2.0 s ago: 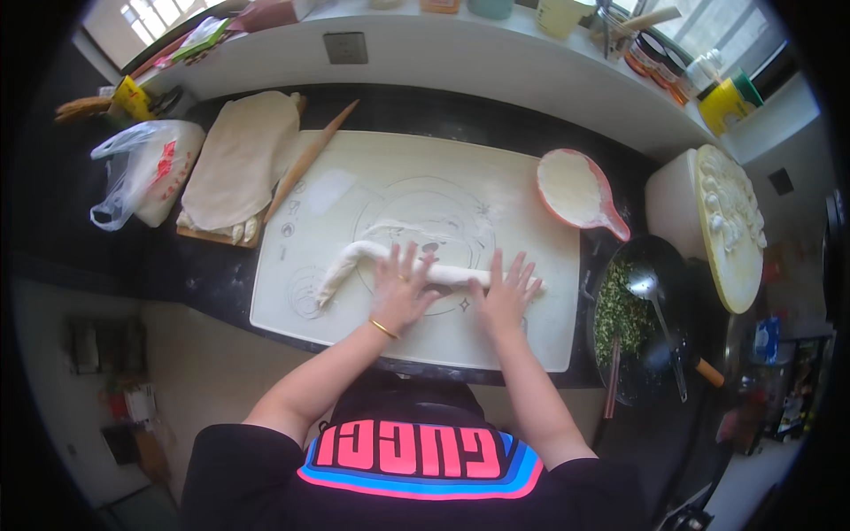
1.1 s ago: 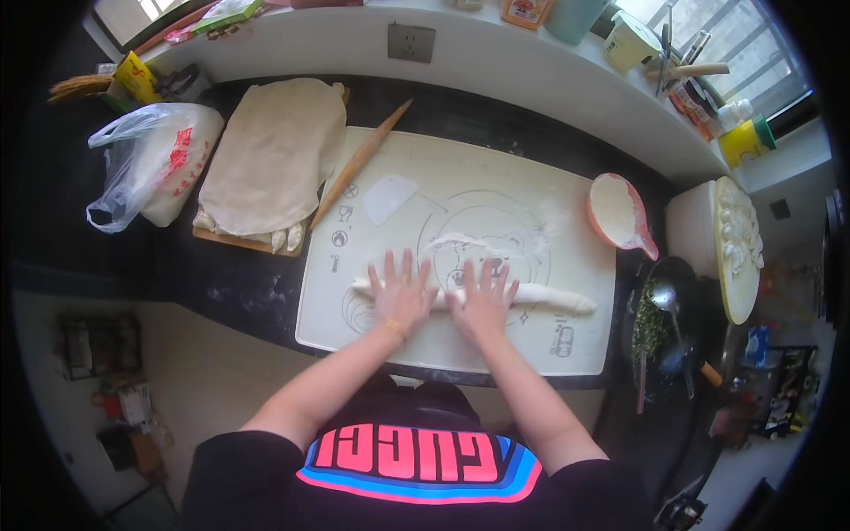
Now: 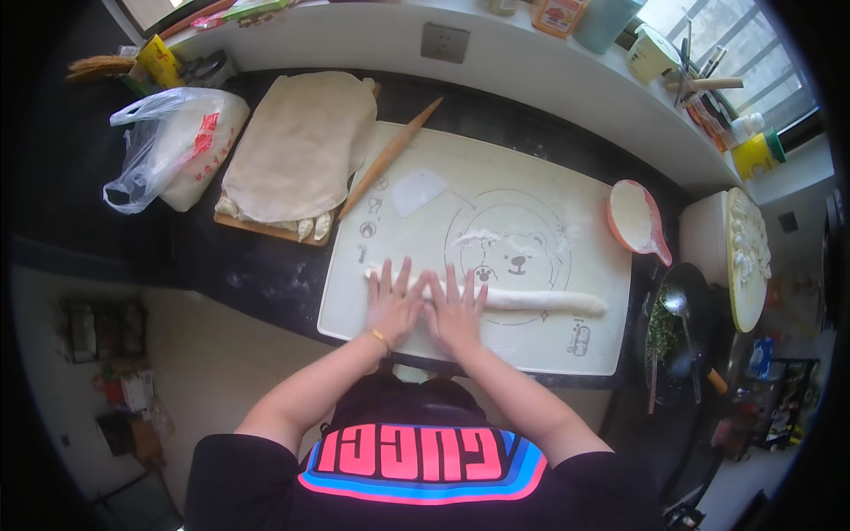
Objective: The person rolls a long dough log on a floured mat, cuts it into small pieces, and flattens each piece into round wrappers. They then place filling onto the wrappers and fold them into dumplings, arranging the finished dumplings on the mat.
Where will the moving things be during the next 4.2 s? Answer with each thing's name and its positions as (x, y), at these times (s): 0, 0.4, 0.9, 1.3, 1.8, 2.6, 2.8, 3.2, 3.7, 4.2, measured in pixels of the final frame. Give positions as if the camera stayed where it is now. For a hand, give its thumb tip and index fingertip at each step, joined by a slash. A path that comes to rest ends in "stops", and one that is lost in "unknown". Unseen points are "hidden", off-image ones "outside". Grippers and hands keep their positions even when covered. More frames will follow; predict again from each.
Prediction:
long white dough log: (485, 297) (483, 293) (489, 316) (498, 277) (496, 296) (488, 293) (484, 308) (480, 300) (468, 293) (463, 285)
left hand: (420, 300)/(425, 269) (405, 286)/(402, 253) (481, 325)/(495, 299) (511, 253)/(507, 226) (543, 291)/(535, 260) (485, 289)/(463, 246) (440, 293)/(423, 257) (429, 268)/(427, 234) (411, 265)/(414, 230) (399, 251)/(397, 217)
right hand: (427, 305)/(434, 270) (424, 309)/(438, 269) (504, 338)/(522, 306) (553, 264)/(570, 242) (552, 304)/(579, 280) (548, 312)/(580, 281) (542, 310)/(577, 280) (421, 289)/(439, 255) (420, 274)/(433, 243) (403, 257)/(419, 230)

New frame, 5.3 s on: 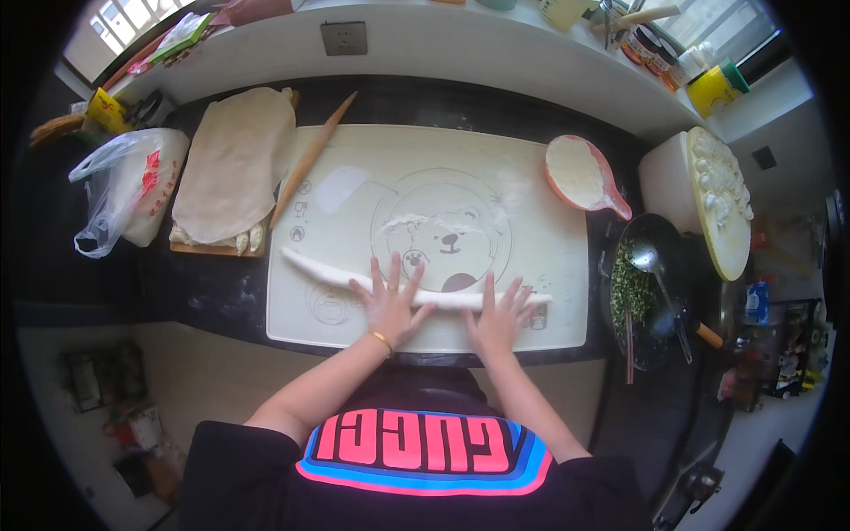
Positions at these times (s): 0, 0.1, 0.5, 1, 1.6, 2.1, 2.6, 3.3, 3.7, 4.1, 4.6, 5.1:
long white dough log: (414, 297) (418, 275) (425, 290) (428, 285) (426, 259) (420, 281) (414, 280) (415, 256) (412, 283) (410, 276) (407, 273) (417, 249)
left hand: (437, 299)/(417, 258) (442, 268)/(413, 225) (432, 279)/(400, 237) (462, 273)/(456, 241) (469, 235)/(456, 200) (370, 259)/(353, 228) (356, 257)/(345, 221) (396, 244)/(387, 214) (375, 279)/(347, 238) (356, 283)/(332, 247) (344, 280)/(321, 242) (336, 249)/(319, 241)
right hand: (462, 305)/(495, 270) (468, 267)/(506, 231) (474, 296)/(503, 257) (479, 284)/(496, 250) (498, 241)/(525, 213) (464, 278)/(483, 242) (474, 267)/(495, 237) (440, 260)/(459, 225) (470, 295)/(502, 261) (486, 285)/(515, 255) (498, 280)/(526, 250) (496, 261)/(506, 247)

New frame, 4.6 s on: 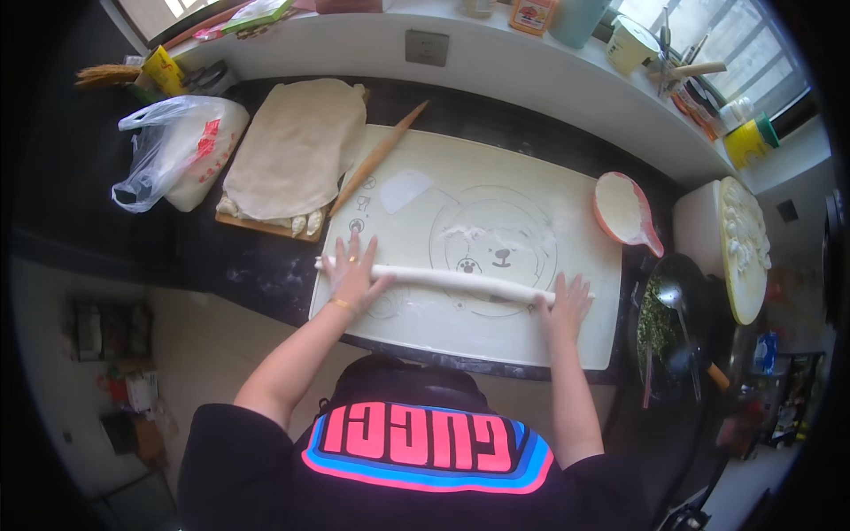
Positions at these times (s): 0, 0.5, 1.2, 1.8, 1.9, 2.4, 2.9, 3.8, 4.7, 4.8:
long white dough log: (454, 280) (465, 258) (458, 268) (465, 253) (466, 260) (459, 250) (460, 263) (489, 271) (471, 264) (469, 284)
left hand: (392, 278)/(375, 238) (388, 247)/(371, 237) (484, 271)/(479, 239) (520, 235)/(514, 208) (515, 259)/(512, 232) (486, 220)/(467, 189) (465, 256)/(444, 220) (416, 258)/(432, 240) (401, 258)/(401, 225) (395, 284)/(398, 250)
right hand: (535, 298)/(564, 274) (535, 281)/(547, 269) (504, 284)/(533, 260) (527, 231)/(549, 212) (517, 259)/(538, 236) (518, 223)/(540, 200) (484, 260)/(508, 230) (552, 283)/(564, 262) (407, 263)/(418, 233) (402, 298)/(410, 266)

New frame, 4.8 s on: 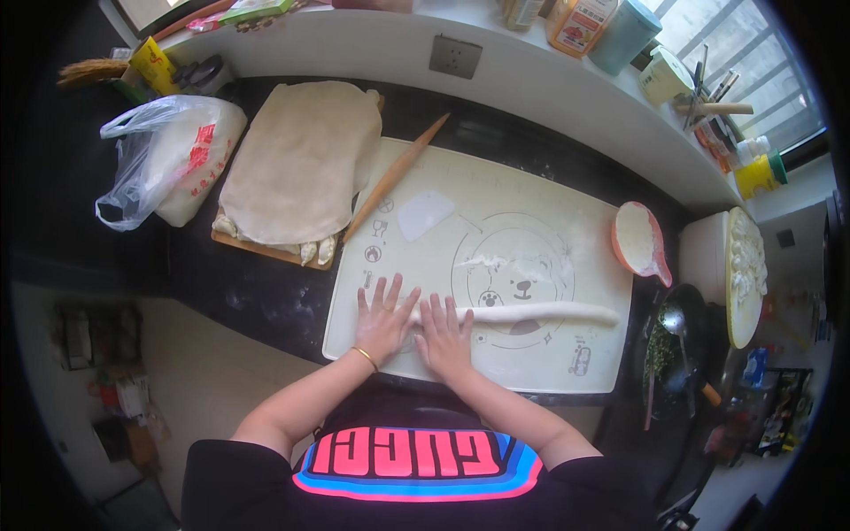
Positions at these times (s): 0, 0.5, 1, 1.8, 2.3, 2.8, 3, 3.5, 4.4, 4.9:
long white dough log: (487, 315) (483, 309) (490, 334) (503, 315) (500, 317) (501, 287) (503, 318) (508, 293) (503, 313) (491, 310)
left hand: (410, 313)/(413, 278) (394, 291)/(390, 253) (434, 338)/(433, 302) (515, 322)/(509, 291) (485, 307)/(462, 265) (545, 290)/(541, 258) (523, 341)/(537, 316) (509, 294)/(504, 261) (497, 300)/(492, 265) (515, 309)/(516, 281)
right hand: (417, 328)/(426, 295) (415, 321)/(426, 282) (524, 339)/(546, 313) (538, 332)/(556, 304) (538, 335)/(561, 306) (562, 292)/(582, 270) (552, 344)/(575, 317) (546, 296)/(568, 269) (564, 305)/(592, 284) (520, 305)/(536, 278)

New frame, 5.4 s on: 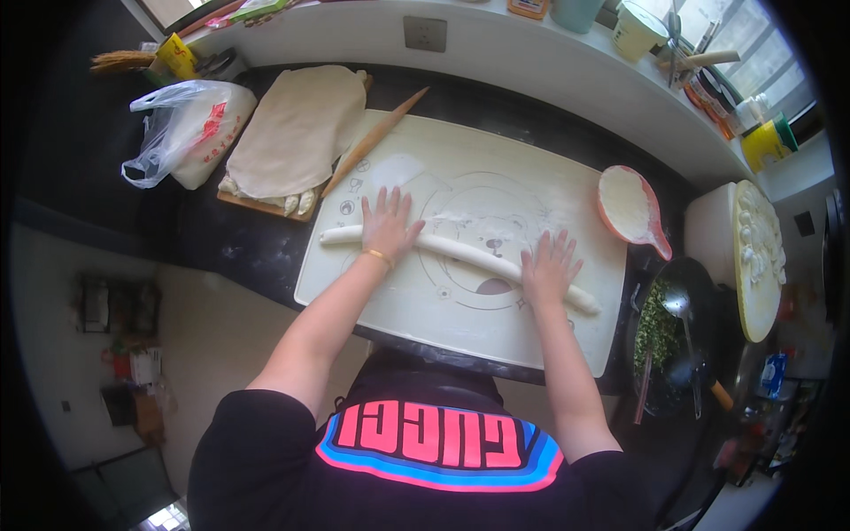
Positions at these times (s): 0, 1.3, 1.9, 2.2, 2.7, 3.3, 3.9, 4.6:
long white dough log: (465, 252) (457, 291) (464, 283) (465, 280) (449, 276) (454, 263) (462, 268) (468, 269)
translucent white plastic dough scraper: (394, 173) (394, 173) (394, 173) (400, 171) (412, 191) (418, 226) (508, 302) (592, 325)
left hand: (420, 227)/(412, 198) (407, 262)/(408, 227) (402, 234)/(392, 201) (398, 185)/(385, 160) (412, 190)/(401, 174) (418, 223)/(410, 213) (488, 304)/(482, 289) (534, 314)/(549, 291)
right hand: (524, 262)/(547, 238) (510, 301)/(532, 271) (552, 282)/(575, 263) (514, 298)/(540, 272) (468, 300)/(485, 281) (525, 291)/(547, 283) (503, 303)/(511, 285) (579, 335)/(585, 332)

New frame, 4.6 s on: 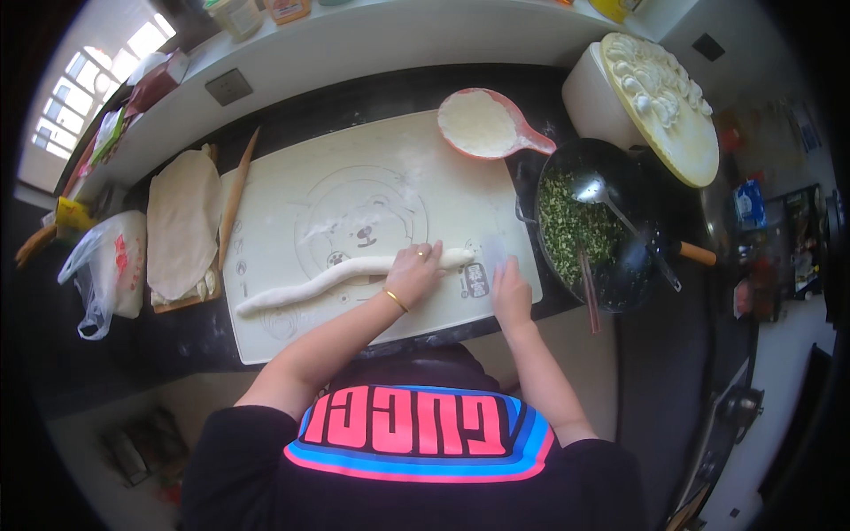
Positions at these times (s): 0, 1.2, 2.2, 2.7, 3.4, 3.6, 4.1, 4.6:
long white dough log: (356, 267) (351, 269) (338, 276) (340, 275) (335, 279) (334, 278) (328, 280) (327, 285)
translucent white plastic dough scraper: (495, 258) (460, 250) (444, 244) (446, 230) (436, 258) (430, 256) (422, 243) (418, 242)
small white dough piece: hidden hidden (441, 234) (450, 232) (463, 228) stops
left hand: (441, 273)/(443, 245) (434, 267)/(431, 252) (429, 257)/(426, 240) (424, 274)/(423, 253) (422, 279)/(426, 262) (419, 277)/(422, 259) (412, 249)/(407, 245) (406, 259)/(400, 250)
right hand: (494, 271)/(500, 265) (467, 273)/(471, 263) (455, 267)/(454, 257) (458, 251)/(462, 245) (446, 278)/(449, 269) (444, 270)/(446, 262) (436, 267)/(440, 263) (436, 263)/(435, 253)

